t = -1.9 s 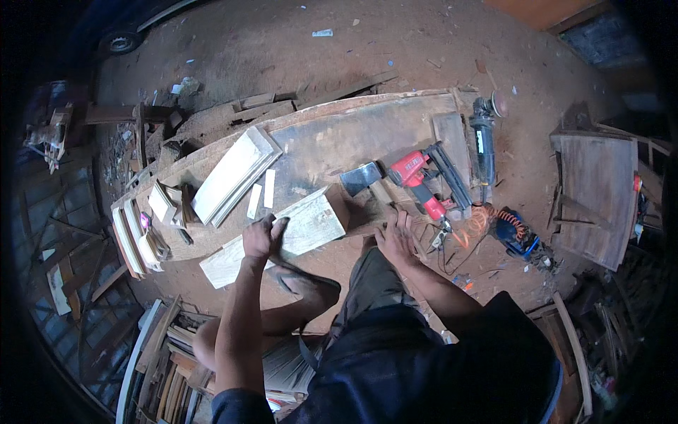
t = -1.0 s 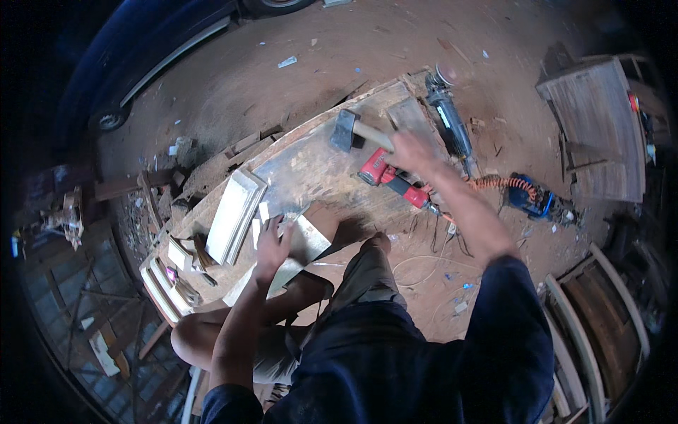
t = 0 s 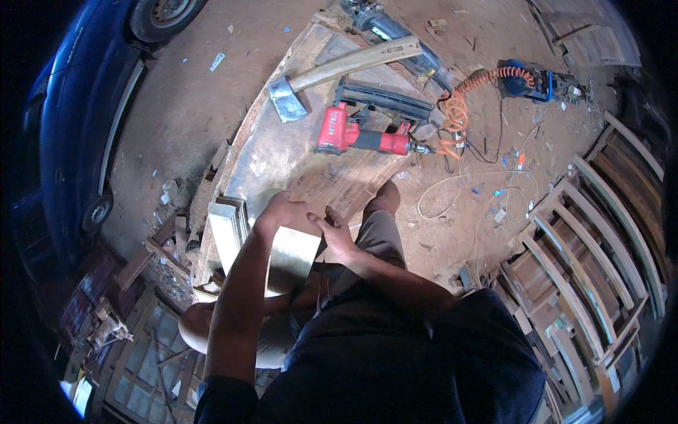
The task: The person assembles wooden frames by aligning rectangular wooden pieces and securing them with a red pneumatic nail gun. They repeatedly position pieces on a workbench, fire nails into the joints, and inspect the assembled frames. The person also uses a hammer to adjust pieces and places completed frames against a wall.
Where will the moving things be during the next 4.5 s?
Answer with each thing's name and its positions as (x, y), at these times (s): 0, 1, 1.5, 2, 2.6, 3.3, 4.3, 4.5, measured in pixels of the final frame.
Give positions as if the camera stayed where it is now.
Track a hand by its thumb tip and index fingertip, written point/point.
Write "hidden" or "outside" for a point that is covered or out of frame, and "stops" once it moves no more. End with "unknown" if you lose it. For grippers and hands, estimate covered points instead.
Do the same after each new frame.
wooden box frame: (295, 246) (293, 247) (290, 255) (293, 250) (305, 233) (309, 230) (299, 240) (300, 239)
hatchet with wooden handle: (337, 69) (337, 69) (337, 69) (337, 69) (337, 69) (337, 69) (325, 87) (367, 207)
left hand: (305, 205)/(302, 201) (304, 206)/(300, 204) (301, 206)/(298, 203) (268, 186)/(273, 191) (269, 194)/(279, 208) (266, 198)/(279, 208) (259, 194)/(269, 202) (261, 193)/(271, 201)
right hand: (312, 214)/(311, 209) (312, 216)/(311, 204) (290, 238)/(309, 208) (290, 239)/(308, 209) (327, 210)/(322, 210) (342, 213)/(338, 213) (334, 102)/(337, 95) (348, 203)/(348, 208)

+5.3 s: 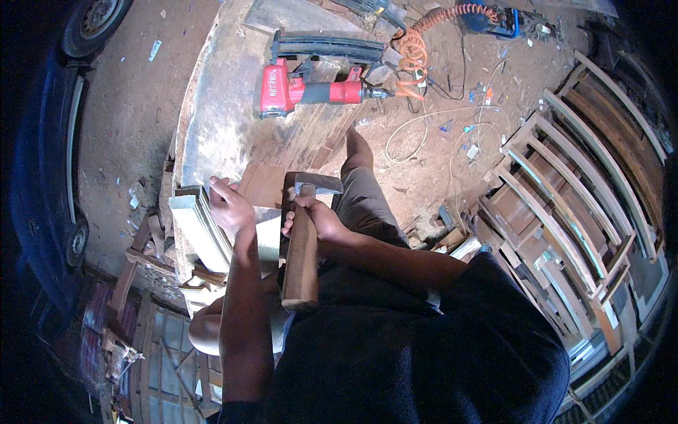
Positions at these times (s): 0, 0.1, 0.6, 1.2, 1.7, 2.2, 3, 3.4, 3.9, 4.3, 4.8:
wooden box frame: (266, 214) (266, 214) (269, 211) (272, 211) (274, 203) (268, 205) (271, 207) stops
hatchet with wooden handle: (303, 228) (302, 228) (330, 201) (317, 182) (299, 162) (193, 116) (203, 97) stops
red pneumatic nail gun: (316, 81) (316, 81) (316, 81) (316, 81) (316, 81) (316, 81) (308, 76) (276, 115) (273, 139) (274, 139) (283, 142)
right hand: (297, 198)/(289, 207) (295, 199)/(287, 208) (303, 194)/(310, 200) (298, 189)/(307, 185) (289, 174)/(284, 143) (192, 118)/(176, 131) (316, 108)/(310, 63) (283, 123)/(291, 125) (279, 141)/(284, 141) (280, 143)/(286, 142) (291, 146)/(293, 146)

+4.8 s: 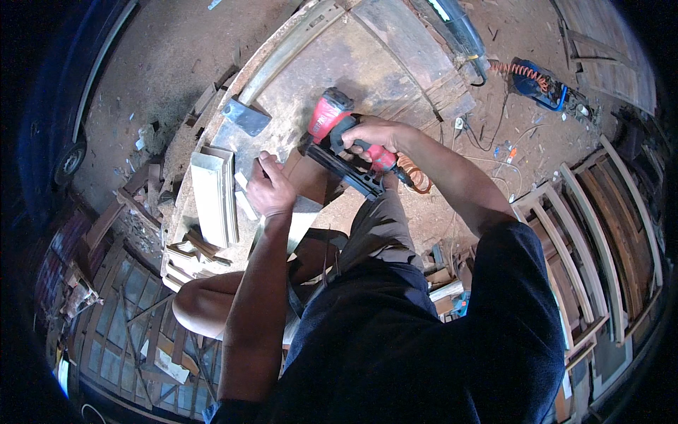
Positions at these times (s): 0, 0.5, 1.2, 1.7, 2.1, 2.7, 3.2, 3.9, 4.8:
wooden box frame: (305, 204) (306, 205) (305, 204) (305, 203) (305, 200) (272, 244) (242, 293) (254, 373) (261, 359)
hatchet with wooden handle: (275, 64) (275, 64) (275, 64) (275, 64) (275, 64) (275, 64) (275, 65) (248, 411) outside
red pneumatic nail gun: (345, 140) (350, 143) (359, 149) (364, 152) (375, 140) (363, 101) (369, 127) stops
left hand: (263, 154)/(273, 159) (263, 152)/(273, 158) (263, 152)/(273, 158) (263, 153)/(272, 158) (265, 152)/(274, 158) (289, 183)/(283, 194) (196, 331)/(211, 316) (221, 385)/(211, 364) (216, 366)/(210, 353)
right hand: (347, 146)/(348, 147) (353, 150)/(357, 149) (367, 157)/(368, 156) (372, 161)/(371, 160) (375, 153)/(377, 149) (358, 118)/(353, 99) (293, 55)/(285, 47) (284, 373)/(280, 334) (329, 416)/(340, 397)

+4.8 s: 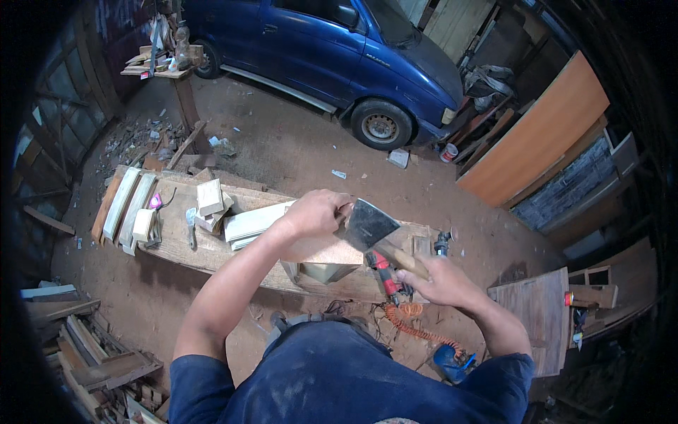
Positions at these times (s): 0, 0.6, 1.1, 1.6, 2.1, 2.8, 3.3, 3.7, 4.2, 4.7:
wooden box frame: (323, 252) (337, 236) (298, 243) (294, 216) (295, 206) (287, 203) (293, 200) stops
hatchet with wooden handle: (397, 254) (420, 234) (425, 249) stops
red pneumatic nail gun: (390, 276) (390, 276) (390, 276) (388, 264) (387, 221) (352, 216) (361, 206) (363, 207) (370, 209) (373, 212)
left hand: (345, 210)/(347, 208) (307, 208)/(312, 196) (345, 268)/(330, 258) (298, 210)/(289, 201) (304, 208)/(294, 195) (299, 217)/(291, 200) (306, 215)/(297, 200) (307, 215)/(298, 199) (306, 217)/(297, 202) (300, 213)/(293, 202)
right hand: (401, 274)/(412, 267) (413, 245)/(421, 236) (417, 253)/(423, 247) (376, 275)/(389, 256) (373, 242)/(370, 227) (339, 245)/(343, 230) (346, 234)/(351, 220) (348, 236)/(352, 223) (353, 236)/(356, 224) (355, 239)/(358, 223)

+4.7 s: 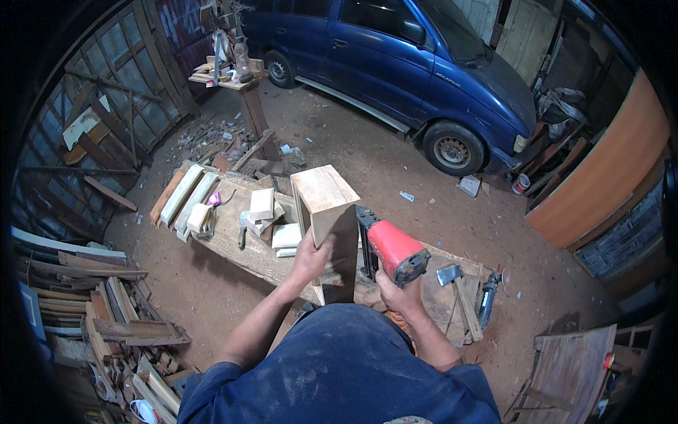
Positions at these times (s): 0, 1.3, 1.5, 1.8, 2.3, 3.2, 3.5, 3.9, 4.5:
wooden box frame: (328, 225) (270, 247) (255, 246) (239, 248) (246, 246) (245, 247) (242, 250) (246, 248) (249, 248)
red pneumatic nail gun: (392, 251) (376, 263) (354, 254) (324, 253) (322, 249) (320, 240) stops
left hand: (332, 237)/(329, 225) (234, 189)/(235, 211) (219, 196)/(222, 213) (200, 207)/(220, 206) (210, 204)/(219, 217) (209, 206)/(220, 217) (203, 212)/(222, 209) (208, 212)/(224, 211) (210, 211)/(219, 222)
right hand: (378, 274)/(385, 258) (378, 287)/(372, 275) (361, 278)/(350, 261) (337, 278)/(324, 264) (332, 272)/(326, 271) (328, 259)/(323, 258) (329, 258)/(323, 255) stops

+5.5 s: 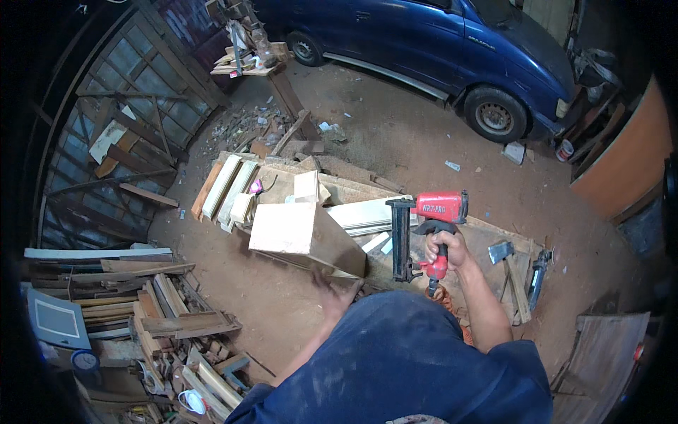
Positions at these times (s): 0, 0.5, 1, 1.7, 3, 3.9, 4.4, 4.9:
wooden box frame: (305, 240) (307, 233) (363, 264) (364, 272) stops
red pneumatic nail gun: (429, 228) (446, 255) (465, 291) (462, 297) (452, 288) (453, 297) stops
left hand: (354, 277)/(314, 262) (317, 239)/(311, 233) (340, 260)/(349, 257) (364, 271)/(375, 276) (370, 274)/(379, 277) stops
right hand: (434, 239)/(437, 247) (445, 269)/(443, 265) (458, 300)/(460, 297) (454, 306)/(455, 307) (445, 294)/(451, 292) (449, 305)/(452, 305) (447, 309)/(453, 307) (444, 311)/(451, 309)

